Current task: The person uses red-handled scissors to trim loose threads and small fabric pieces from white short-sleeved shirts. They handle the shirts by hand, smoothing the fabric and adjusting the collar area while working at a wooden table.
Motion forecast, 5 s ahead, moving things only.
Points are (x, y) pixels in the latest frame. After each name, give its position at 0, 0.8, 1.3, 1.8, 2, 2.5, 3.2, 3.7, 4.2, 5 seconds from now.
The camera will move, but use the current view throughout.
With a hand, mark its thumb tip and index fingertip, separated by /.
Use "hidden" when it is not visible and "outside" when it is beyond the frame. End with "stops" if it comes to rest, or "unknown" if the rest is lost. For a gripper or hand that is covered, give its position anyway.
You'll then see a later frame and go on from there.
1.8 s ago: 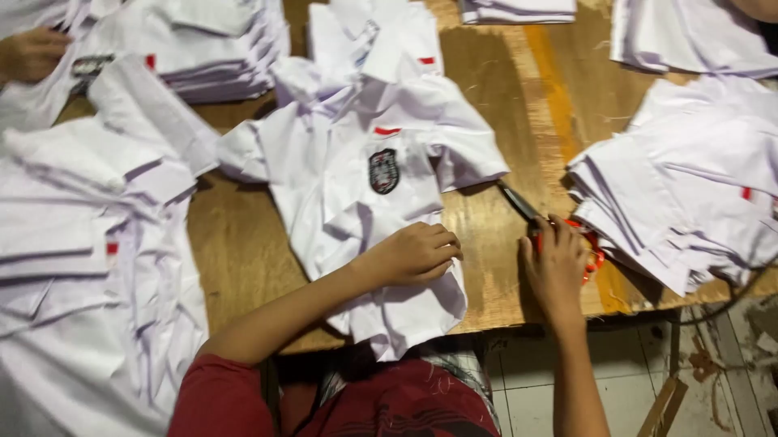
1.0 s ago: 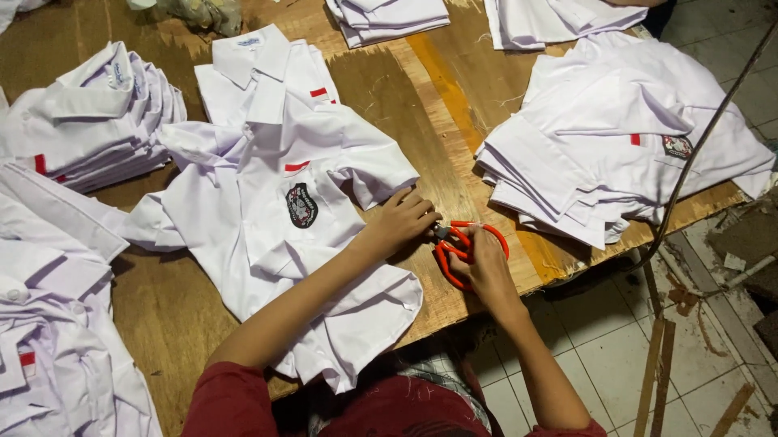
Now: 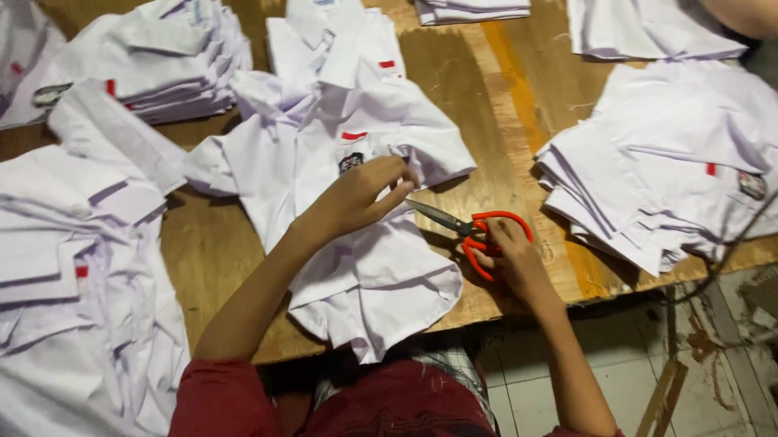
red-handled scissors: (477, 232) (413, 219) (393, 219) (397, 231) (391, 231) (395, 227) (452, 224) (465, 232) (467, 224) (467, 224)
left hand: (413, 186)/(411, 185) (350, 236)/(345, 215) (345, 233)/(342, 214) (350, 238)/(345, 220) (348, 237)/(346, 220) (350, 238)/(347, 219) (351, 248)/(352, 227) (399, 279)/(416, 253) (426, 311)/(440, 282) (372, 215)/(372, 229)
right hand: (473, 252)/(485, 220) (435, 244)/(443, 211) (441, 234)/(433, 207) (432, 248)/(438, 219) (429, 247)/(435, 221) (437, 244)/(439, 218) (471, 242)/(495, 225) (494, 254)/(502, 235) (402, 234)/(411, 237) (441, 206)/(435, 199)

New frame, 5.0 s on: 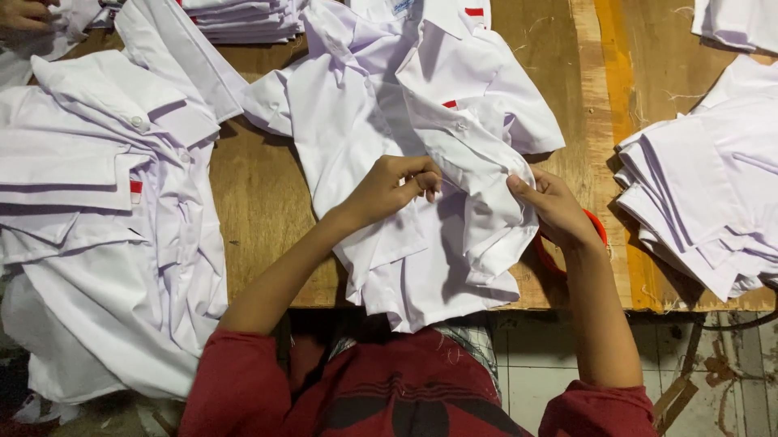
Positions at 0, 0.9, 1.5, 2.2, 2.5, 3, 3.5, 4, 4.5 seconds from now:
red-handled scissors: (571, 233) (571, 233) (571, 233) (571, 233) (571, 233) (571, 233) (565, 204) (581, 223) (604, 239)
white short-sleeved shirt with badge: (407, 164) (417, 163) (414, 163) (396, 165) (391, 162) stops
left hand: (442, 177)/(438, 193) (466, 143)/(489, 145) (430, 127)/(457, 128) (464, 125)/(481, 114) (468, 233)/(493, 204) (469, 232)/(482, 209) (501, 235)/(501, 216) (498, 218)/(494, 215) (495, 233)/(492, 224)
right hand: (509, 181)/(502, 172) (540, 234)/(557, 184) (520, 254)/(546, 207) (487, 230)/(480, 212) (505, 229)/(498, 210) (518, 230)/(515, 217) (551, 242)/(572, 213) (563, 255)/(584, 226) (585, 281)/(611, 243)

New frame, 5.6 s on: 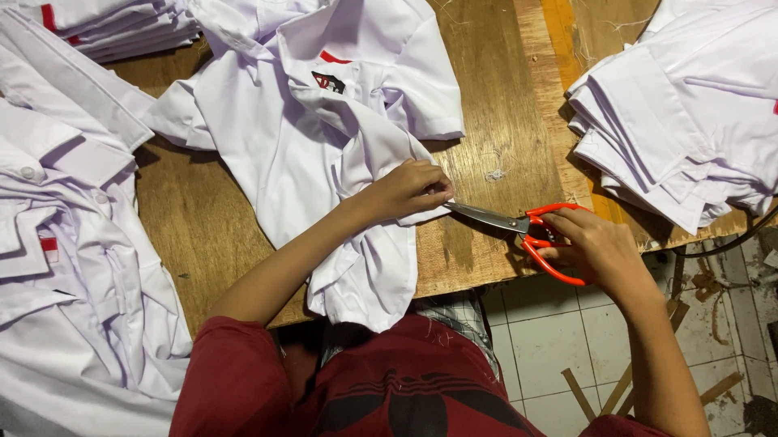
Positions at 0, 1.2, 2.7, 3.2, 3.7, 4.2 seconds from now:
left hand: (450, 195)/(447, 196) (444, 170)/(441, 180) (433, 210)/(429, 208) stops
right hand: (537, 254)/(545, 222) (547, 238)/(554, 207) (542, 246)/(558, 213) (519, 258)/(547, 217) (526, 255)/(553, 217) (526, 261)/(543, 221)

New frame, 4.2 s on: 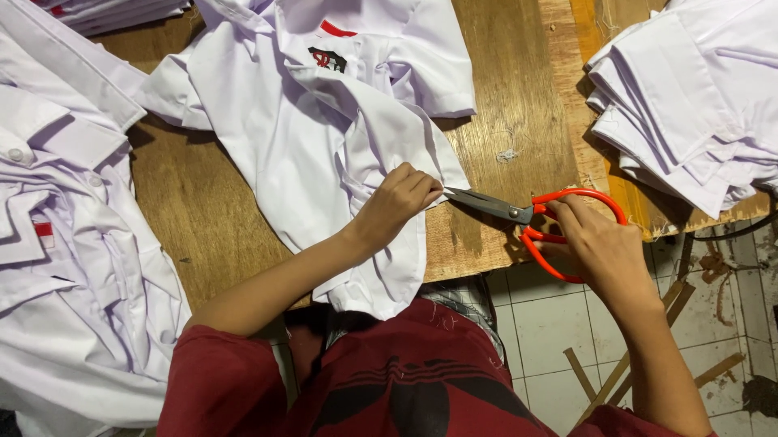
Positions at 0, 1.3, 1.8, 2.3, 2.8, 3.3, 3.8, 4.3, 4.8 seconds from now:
red-handled scissors: (529, 216) (527, 223) (518, 225) (515, 223) (513, 219) (539, 191) (526, 170) (536, 182) (536, 182)
white short-sleeved shirt with badge: (333, 146) (333, 148) (333, 150) (334, 150) (333, 150) (337, 148) (337, 149) (338, 152) (354, 145)
left hand: (439, 192)/(433, 192) (436, 203)/(432, 200) (438, 199)/(432, 198) (438, 197)/(432, 198) (436, 199)/(432, 199) (479, 225)/(468, 213) (455, 219)/(452, 205) (340, 181)/(335, 150) (283, 199)/(311, 184)
right hand: (536, 248)/(554, 206) (525, 256)/(557, 230) (519, 265)/(549, 226) (528, 246)/(551, 222) (532, 239)/(548, 219) (535, 218)/(559, 191) (529, 175)/(540, 159) (483, 158)/(475, 154) (523, 211)/(534, 191)

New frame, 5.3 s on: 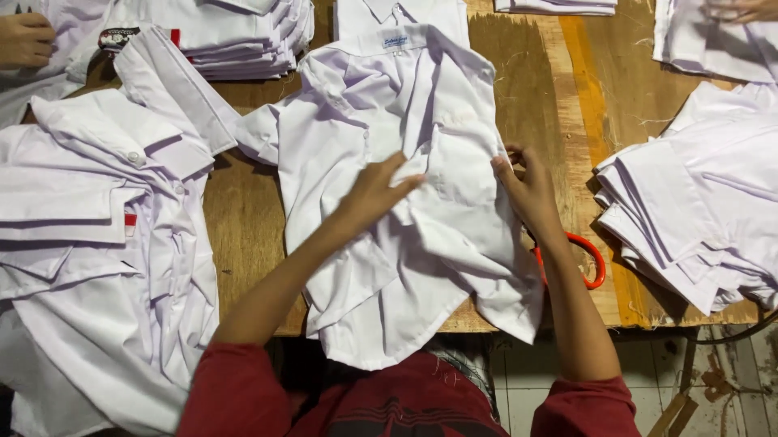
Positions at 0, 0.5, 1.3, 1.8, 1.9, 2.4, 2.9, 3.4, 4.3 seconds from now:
red-handled scissors: (564, 251) (564, 251) (564, 251) (564, 251) (564, 251) (545, 236) (549, 235) (508, 215) (497, 209)
white short-sleeved shirt with badge: (399, 197) (391, 206) (396, 210) (389, 210) (391, 206) (393, 207) (389, 204) stops
left hand: (423, 184)/(409, 175) (399, 219)/(383, 204) (421, 178)/(417, 182) (427, 177)/(417, 181) (431, 178)/(420, 184) (422, 171)/(416, 176) stops
right hand: (497, 157)/(505, 145) (472, 220)/(469, 210) (440, 186)/(441, 176) (428, 236)/(418, 219) (419, 243)/(411, 219) (547, 248)/(549, 235) (549, 267)/(565, 240) (510, 260)/(523, 212) (513, 248)/(517, 202)

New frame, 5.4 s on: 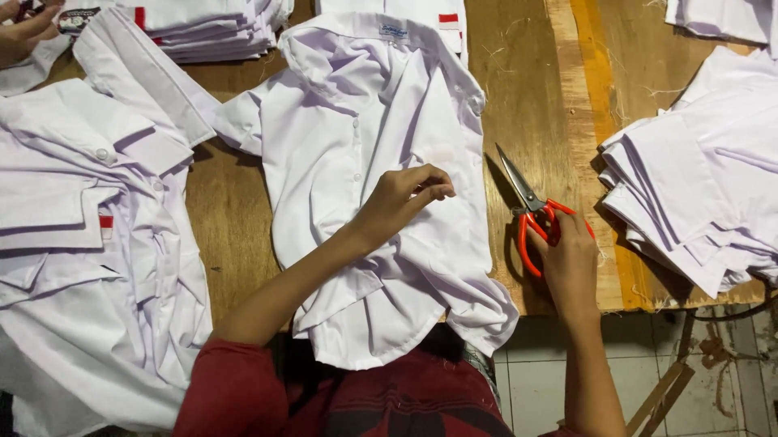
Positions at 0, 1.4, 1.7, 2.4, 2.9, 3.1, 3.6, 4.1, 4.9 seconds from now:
white short-sleeved shirt with badge: (379, 194) (379, 196) (382, 197) (395, 191) (393, 192) (403, 191) (407, 193) (405, 195) (410, 185)
left hand: (451, 187)/(449, 186) (455, 264)/(468, 240) (451, 299)/(467, 261) (433, 191)/(448, 176) (384, 160)/(375, 166) (376, 149)/(366, 163) (416, 139)/(419, 128) (439, 136)/(429, 143) (442, 198)/(420, 203)
right hand: (523, 229)/(550, 216) (526, 192)/(512, 174) (474, 107)/(477, 114) (517, 72)/(509, 81) (417, 212)/(417, 203) (461, 201)/(459, 195) (462, 208)/(457, 191) (437, 297)/(445, 296) (465, 283)/(467, 261)

